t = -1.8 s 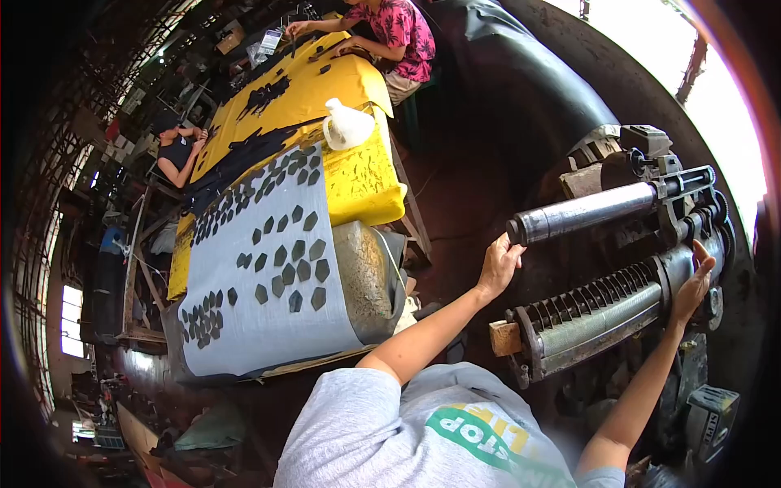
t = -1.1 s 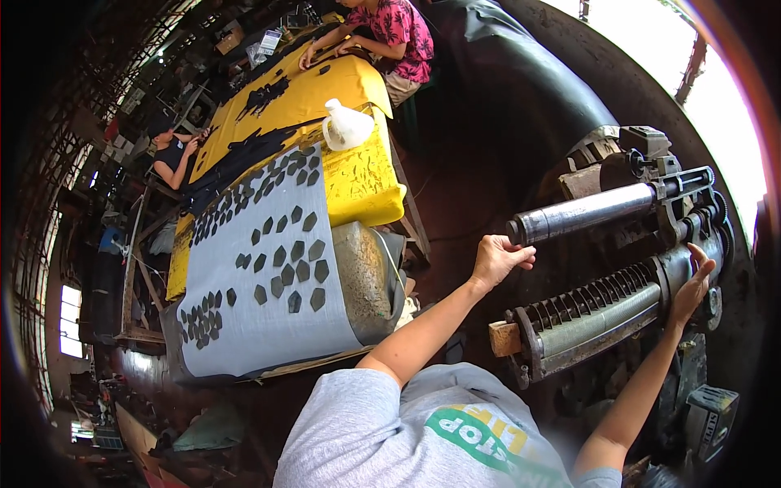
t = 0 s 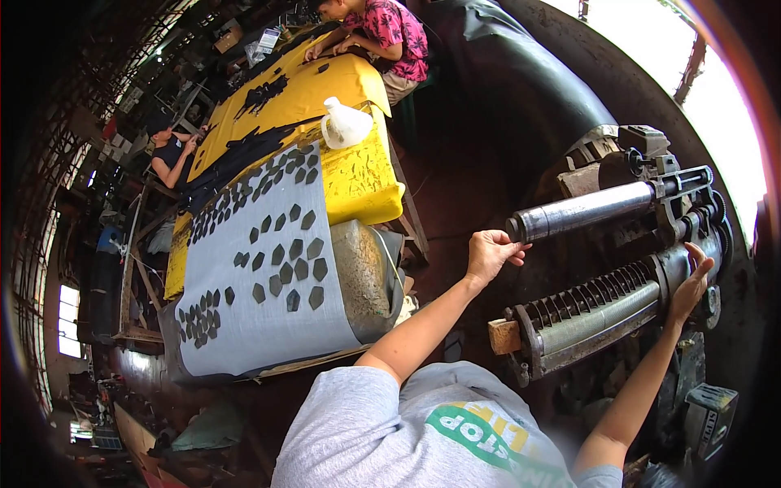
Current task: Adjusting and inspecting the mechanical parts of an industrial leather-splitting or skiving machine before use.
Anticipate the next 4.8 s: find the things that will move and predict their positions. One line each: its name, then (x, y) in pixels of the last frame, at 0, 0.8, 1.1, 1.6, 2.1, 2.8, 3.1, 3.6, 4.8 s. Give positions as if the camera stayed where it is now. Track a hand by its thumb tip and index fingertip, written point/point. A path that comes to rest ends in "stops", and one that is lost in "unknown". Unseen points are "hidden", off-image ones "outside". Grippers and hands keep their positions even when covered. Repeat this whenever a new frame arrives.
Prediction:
left hand: (523, 244)/(523, 240) (403, 195)/(437, 178) (423, 198)/(508, 199) (477, 222)/(589, 267) (510, 341)/(599, 270) (492, 386)/(611, 292) (479, 392)/(599, 229) (502, 382)/(600, 227) (446, 198)/(452, 178)
right hand: (712, 262)/(690, 244) (700, 248)/(701, 234) (616, 264)/(626, 240) (596, 294)/(603, 277) (610, 304)/(618, 296) (600, 318)/(611, 304) (594, 341)/(606, 334) (516, 373)/(530, 360) (682, 361)/(690, 356)

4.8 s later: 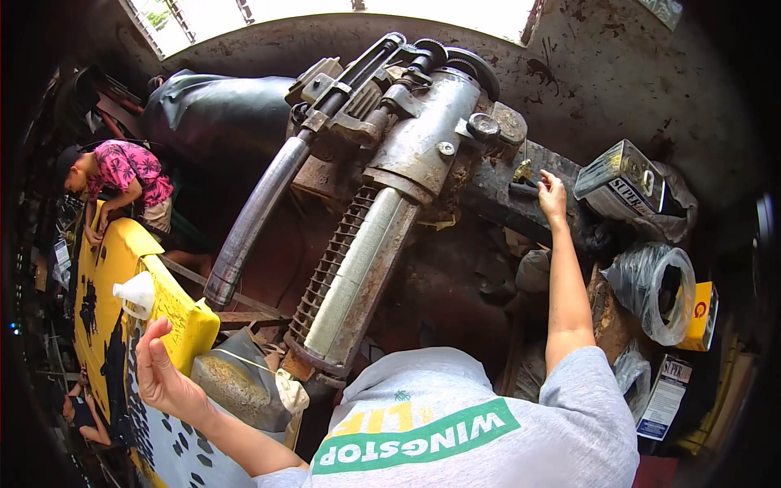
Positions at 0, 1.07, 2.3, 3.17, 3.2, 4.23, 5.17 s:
left hand: (157, 340)/(151, 324) (172, 347)/(160, 330) (179, 347)/(169, 331) (189, 361)/(181, 349) (198, 350)/(192, 339) (371, 323)/(371, 312) (339, 323)/(349, 308)
right hand: (540, 182)/(544, 171) (530, 186)/(539, 178) (534, 183)/(535, 178) (519, 191)/(522, 191) (519, 198)/(521, 198) (388, 324)/(385, 304) (390, 297)/(370, 304)

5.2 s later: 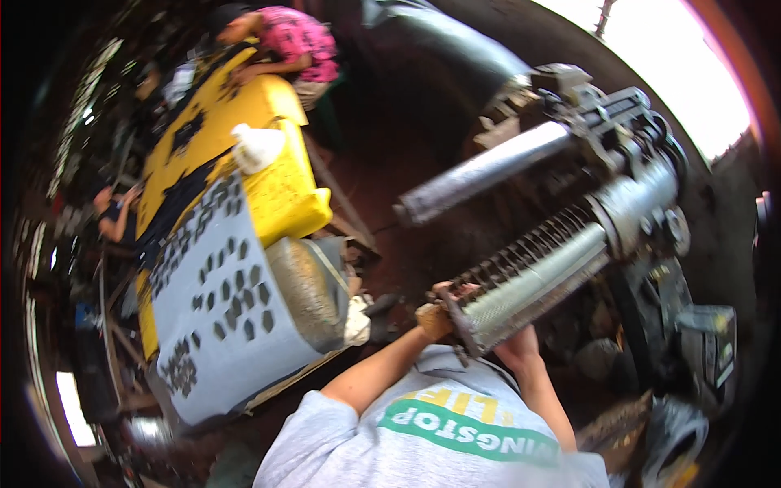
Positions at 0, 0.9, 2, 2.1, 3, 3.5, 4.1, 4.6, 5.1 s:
left hand: (449, 296)/(464, 288) (422, 251)/(421, 257) (373, 225)/(405, 219) (365, 222)/(409, 221) (465, 279)/(465, 268) (472, 294)/(480, 283) (466, 290)/(472, 282) (465, 296)/(478, 284) (464, 289)/(476, 281)
right hand: (512, 304)/(489, 298) (554, 304)/(560, 303) (611, 298)/(596, 303) (615, 301)/(598, 315) (614, 302)/(595, 298) (613, 305)/(589, 302) (619, 311)/(595, 307) (679, 229)/(667, 210) (649, 149)/(646, 143)

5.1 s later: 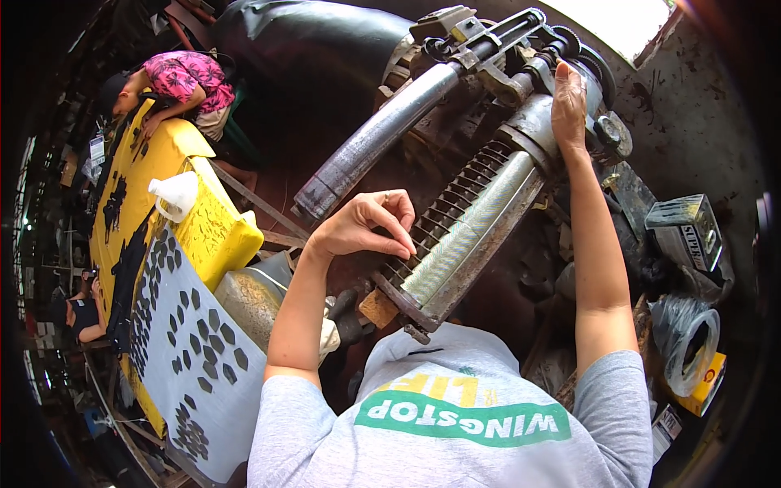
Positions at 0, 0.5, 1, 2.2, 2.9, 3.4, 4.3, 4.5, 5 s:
left hand: (406, 260)/(414, 249) (413, 267)/(426, 254) (400, 261)/(412, 246) (392, 279)/(414, 261) (395, 277)/(408, 262) (398, 272)/(414, 260) (404, 258)/(399, 241) (402, 259)/(412, 247) (408, 273)/(427, 260)
right hand: (563, 66)/(561, 63) (574, 71)/(565, 69) (575, 70)/(557, 75) (580, 70)/(563, 81) (577, 68)/(557, 81) stops

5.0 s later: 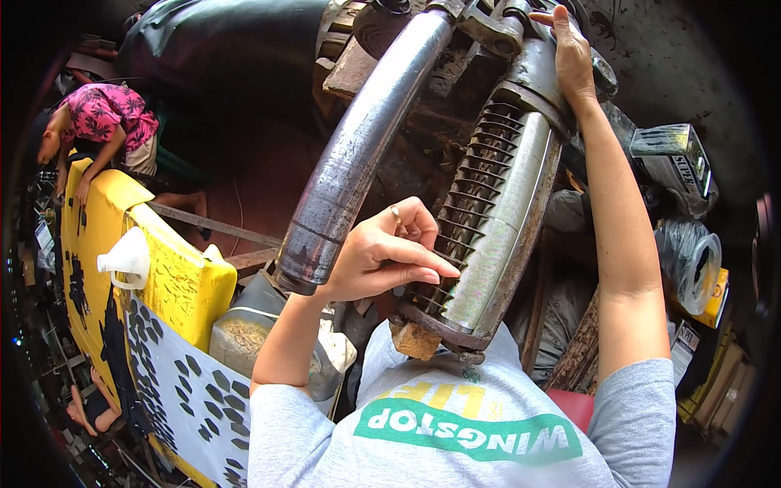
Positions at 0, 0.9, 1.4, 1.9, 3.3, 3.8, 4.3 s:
left hand: (436, 291)/(456, 271) (438, 285)/(458, 275) (445, 291)/(460, 277) (438, 277)/(455, 241) (438, 282)/(441, 270) (445, 272)/(437, 265) (439, 266)/(437, 266)
right hand: (567, 10)/(536, 19) (577, 9)/(540, 14) (588, 13)/(547, 17) (589, 11)/(554, 17) (578, 9)/(540, 14) (572, 9)/(535, 14) (574, 10)/(531, 12)

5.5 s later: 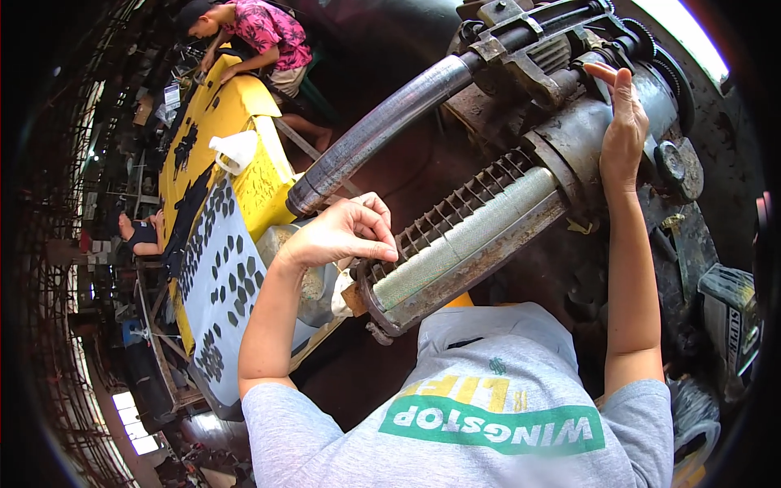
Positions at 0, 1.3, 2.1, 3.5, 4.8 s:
small thin scrap: hidden hidden hidden (366, 249) (352, 241)
left hand: (396, 262)/(391, 253) (396, 259)/(386, 248) (400, 253)/(386, 256) (349, 248)/(350, 240) (338, 239)/(343, 247)

